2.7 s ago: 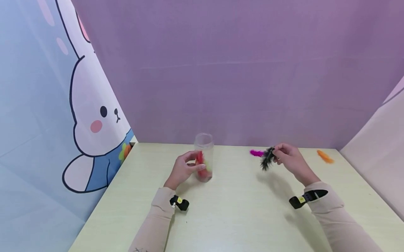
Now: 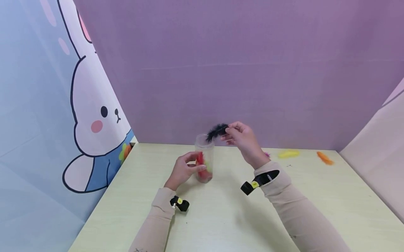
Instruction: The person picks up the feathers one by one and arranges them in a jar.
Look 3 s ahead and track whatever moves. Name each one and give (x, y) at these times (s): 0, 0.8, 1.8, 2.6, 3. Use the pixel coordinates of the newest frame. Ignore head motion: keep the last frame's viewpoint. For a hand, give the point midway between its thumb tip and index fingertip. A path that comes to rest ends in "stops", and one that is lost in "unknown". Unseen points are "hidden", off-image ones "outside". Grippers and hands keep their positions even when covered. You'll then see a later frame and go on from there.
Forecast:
black feather: (217, 132) (212, 137) (210, 161) stops
right hand: (225, 130) (215, 134) (212, 138) (245, 158) (269, 165)

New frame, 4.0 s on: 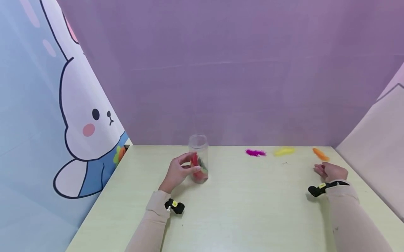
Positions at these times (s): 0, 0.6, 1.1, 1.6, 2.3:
orange feather: (321, 154) (321, 154) (319, 154) (317, 154) (309, 156)

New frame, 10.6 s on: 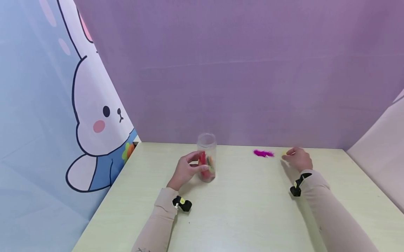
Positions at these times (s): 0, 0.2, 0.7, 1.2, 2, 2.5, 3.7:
yellow feather: (285, 153) (285, 153) hidden hidden (281, 150) (275, 143) (248, 129)
right hand: (284, 156) (284, 156) (284, 155) (285, 152) (287, 142) (281, 135) (255, 119)

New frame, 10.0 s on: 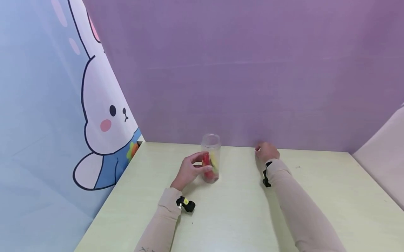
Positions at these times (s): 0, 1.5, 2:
magenta feather: hidden (256, 145) (245, 133)
right hand: (256, 153) (257, 138) (247, 126)

